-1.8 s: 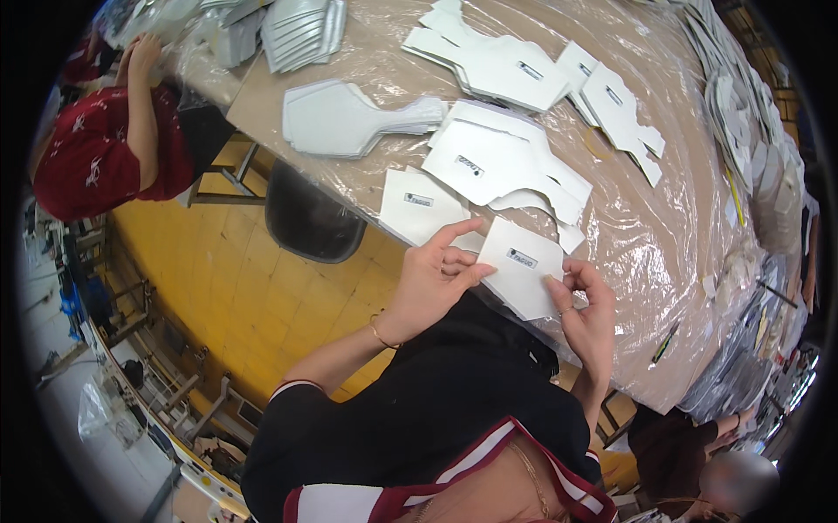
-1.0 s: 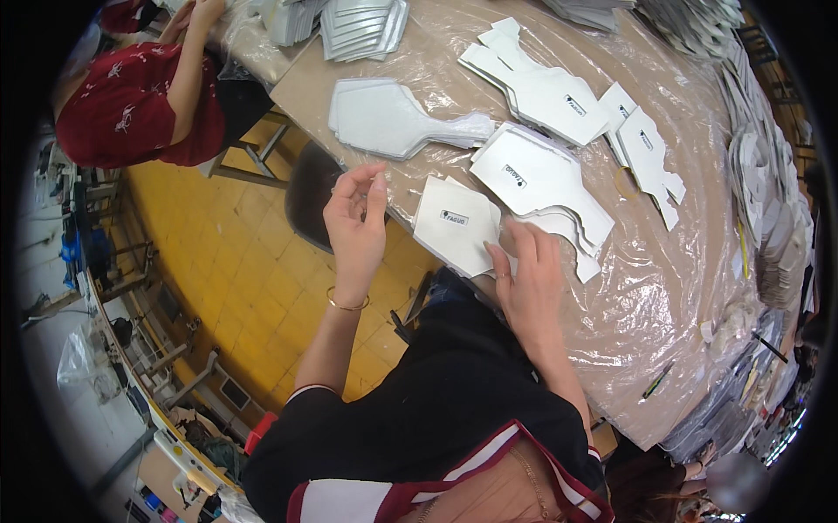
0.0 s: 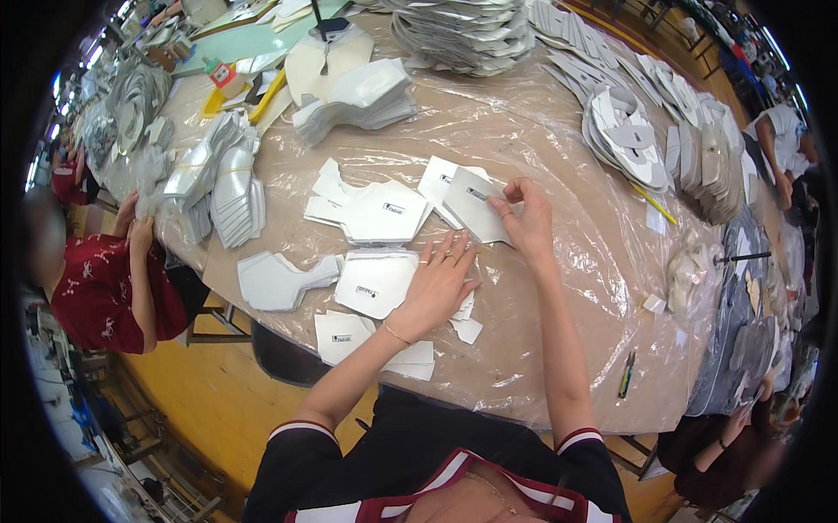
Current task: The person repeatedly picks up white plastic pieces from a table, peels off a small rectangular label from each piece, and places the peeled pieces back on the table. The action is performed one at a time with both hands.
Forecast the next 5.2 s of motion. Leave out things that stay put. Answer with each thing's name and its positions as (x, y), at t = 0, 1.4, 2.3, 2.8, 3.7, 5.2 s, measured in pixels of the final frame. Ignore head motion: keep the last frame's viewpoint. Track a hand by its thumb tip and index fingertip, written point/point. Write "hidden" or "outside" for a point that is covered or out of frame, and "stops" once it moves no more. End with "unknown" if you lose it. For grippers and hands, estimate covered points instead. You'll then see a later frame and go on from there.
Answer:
white logo-printed shoe panel: (477, 207) (539, 348) (539, 331) (548, 328) (545, 324) (545, 337)
left hand: (474, 282)/(474, 245) (497, 330)/(503, 327) (491, 351)/(497, 352) (502, 359)/(511, 352) (493, 347)/(493, 339) (497, 337)/(517, 331)
right hand: (492, 200)/(508, 192) (556, 338)/(553, 326) (506, 369)/(512, 357) (512, 376)/(520, 354) (555, 335)/(552, 332) (557, 337)/(564, 329)

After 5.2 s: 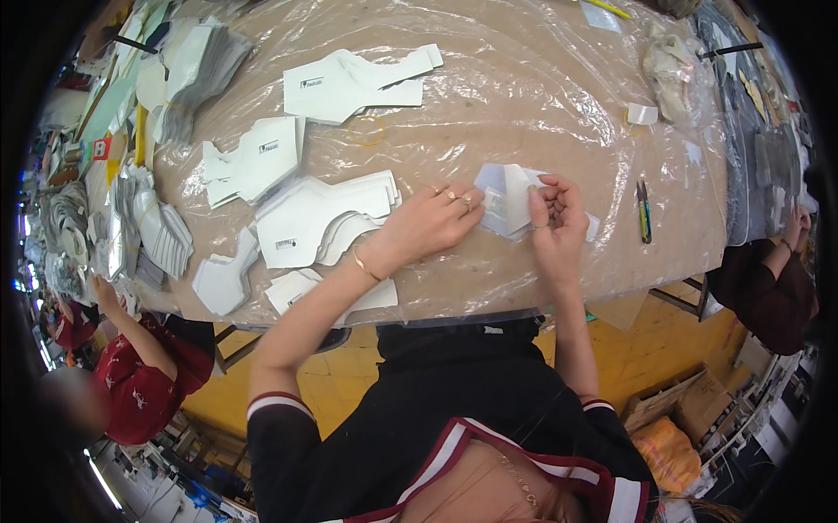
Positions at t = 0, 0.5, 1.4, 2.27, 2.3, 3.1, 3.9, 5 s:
white logo-printed shoe panel: (511, 200) (508, 184) (516, 166) (526, 176) (530, 177) (536, 162) (537, 161) (529, 193)
left hand: (459, 221)/(479, 205) (463, 213)/(480, 201) (475, 205)/(487, 193) (480, 224)/(495, 203) (483, 223)/(498, 203) (501, 216)/(521, 189) (513, 214)/(536, 186) (550, 174)/(553, 165)
right hand: (534, 193)/(539, 180) (527, 164)/(532, 150) (509, 195)/(514, 189) (547, 183)/(555, 180) (548, 184)/(555, 181) (533, 191)/(545, 188) (548, 173)/(557, 177) (655, 293)/(662, 295)

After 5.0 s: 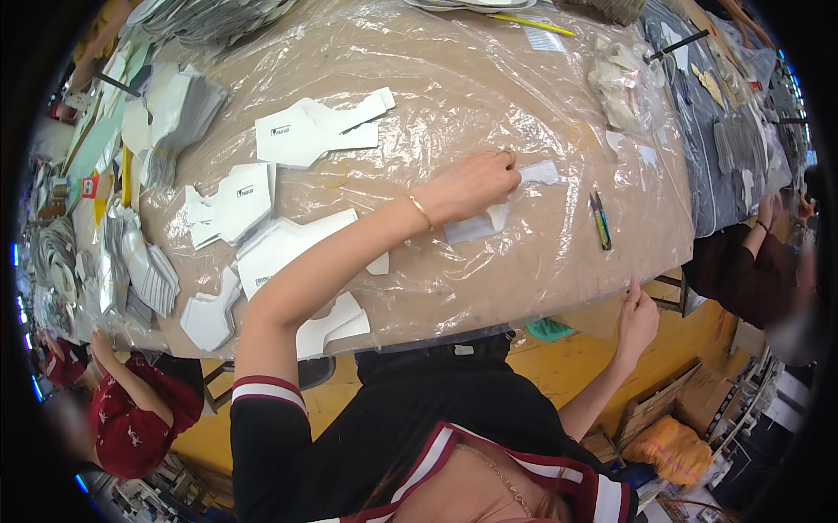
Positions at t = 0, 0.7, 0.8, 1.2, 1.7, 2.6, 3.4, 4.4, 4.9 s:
white logo-printed shoe panel: (486, 217) (500, 217) (501, 215) (501, 204) (502, 200) (472, 224) (472, 211) (484, 244) (462, 252)
left hand: (504, 197)/(507, 188) (487, 205)/(499, 198) (483, 209)/(497, 200) (481, 210)/(493, 206) (478, 212)/(489, 210) (434, 247)/(451, 235) (437, 226)/(435, 222) (455, 242)/(452, 208) (433, 242)/(430, 214)
right hand: (627, 296)/(634, 297) (535, 186)/(545, 180) (558, 188)/(563, 188) (575, 222)/(587, 218) (649, 248)/(646, 248) (473, 158)/(483, 129) (501, 209)/(508, 181) (513, 235)/(523, 219) (443, 233)/(435, 205)

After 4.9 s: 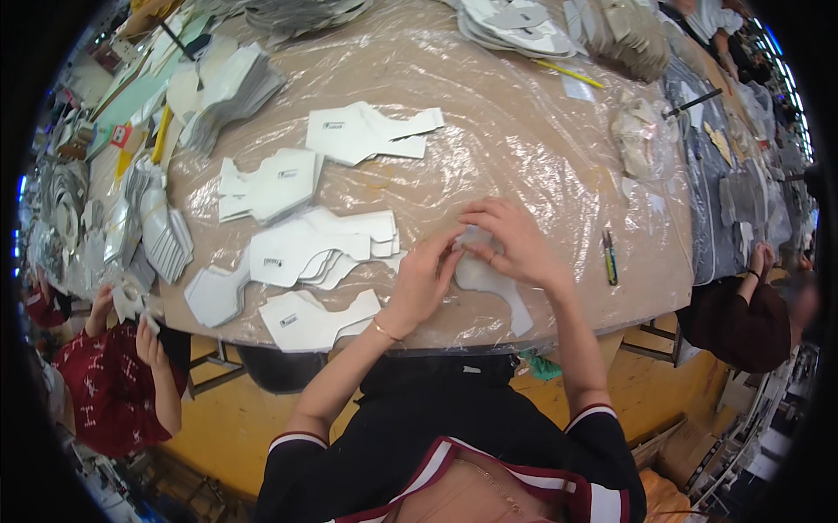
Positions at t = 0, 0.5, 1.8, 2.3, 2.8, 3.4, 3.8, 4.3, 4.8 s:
white logo-printed shoe panel: (484, 268) (473, 263) (479, 266) (473, 251) (416, 266) (427, 290) (429, 291) (447, 264) (490, 246)
left hand: (458, 256)/(461, 228) (496, 332)/(499, 282) (499, 329)/(490, 277) (495, 308)/(473, 256) (376, 245)/(402, 230) (393, 268)/(417, 249) (408, 292)/(417, 250) (431, 276)/(434, 246) (454, 272)/(452, 234)
right hand: (470, 248)/(467, 221) (459, 252)/(461, 232) (421, 227)/(412, 186) (487, 247)/(498, 235) (448, 316)/(440, 291) (452, 271)/(455, 255) (460, 272)/(463, 256) (473, 259)/(479, 241) (512, 225)/(517, 211)

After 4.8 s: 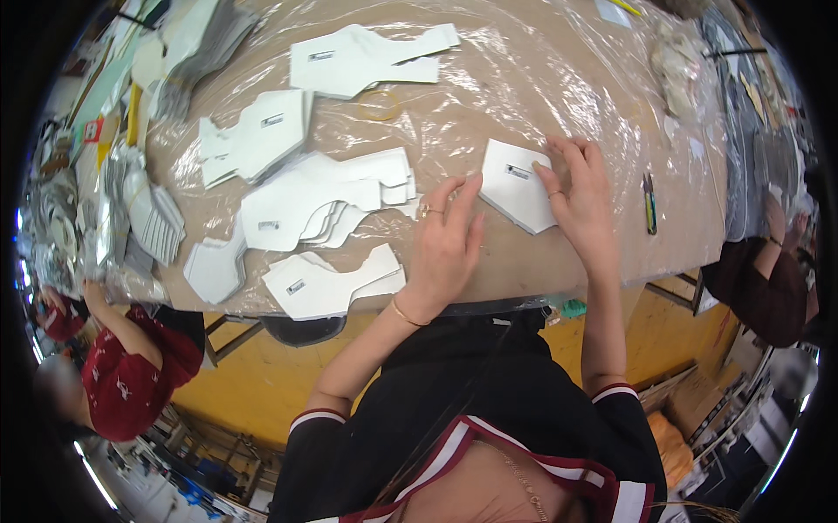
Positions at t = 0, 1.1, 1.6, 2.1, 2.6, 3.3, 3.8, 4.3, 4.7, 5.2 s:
left hand: (481, 217)/(477, 174) (495, 212)/(500, 162) (496, 211)/(501, 163) (482, 210)/(502, 181) (485, 201)/(501, 175) (483, 201)/(499, 179) (487, 210)/(490, 192) (488, 215)/(493, 195) (489, 214)/(500, 194) (483, 213)/(503, 182)
right hand: (547, 162)/(553, 145) (515, 195)/(513, 181) (521, 190)/(524, 175) (534, 174)/(538, 152) (531, 172)/(533, 147) (529, 177)/(529, 156) (519, 181)/(523, 172) (517, 182)/(523, 176) (520, 189)/(524, 182) (532, 177)/(536, 157)

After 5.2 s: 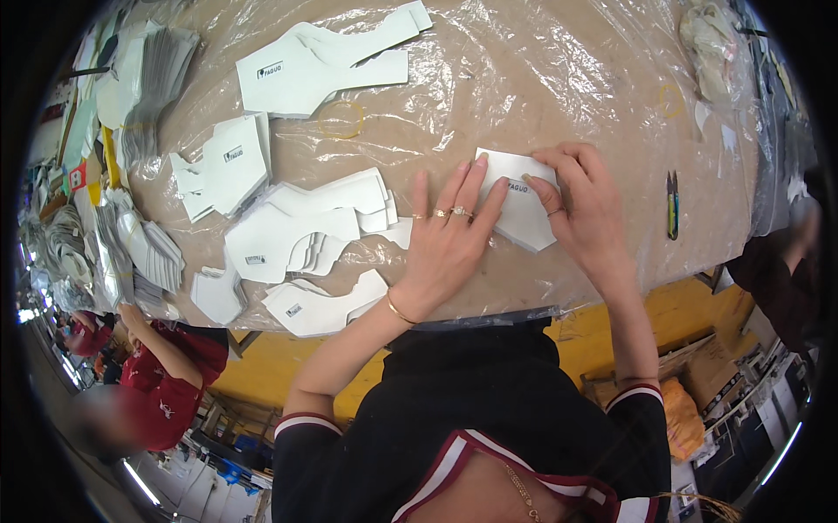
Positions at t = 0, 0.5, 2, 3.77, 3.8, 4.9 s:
white logo-printed shoe panel: (522, 201) (519, 208) (476, 249) (314, 306) stops
white logo-printed shoe panel: (287, 76) (287, 76) (287, 76) (292, 75) (291, 76) (468, 279)
left hand: (482, 217)/(501, 186) (476, 211)/(442, 148) (463, 276)/(459, 233) (364, 257)/(351, 236) (365, 254)/(352, 232) (455, 267)/(446, 204)
right hand: (536, 181)/(540, 157) (539, 184)/(536, 175) (471, 237)/(477, 222) (336, 92)/(345, 36) (334, 94)/(341, 37) (513, 295)/(511, 210)

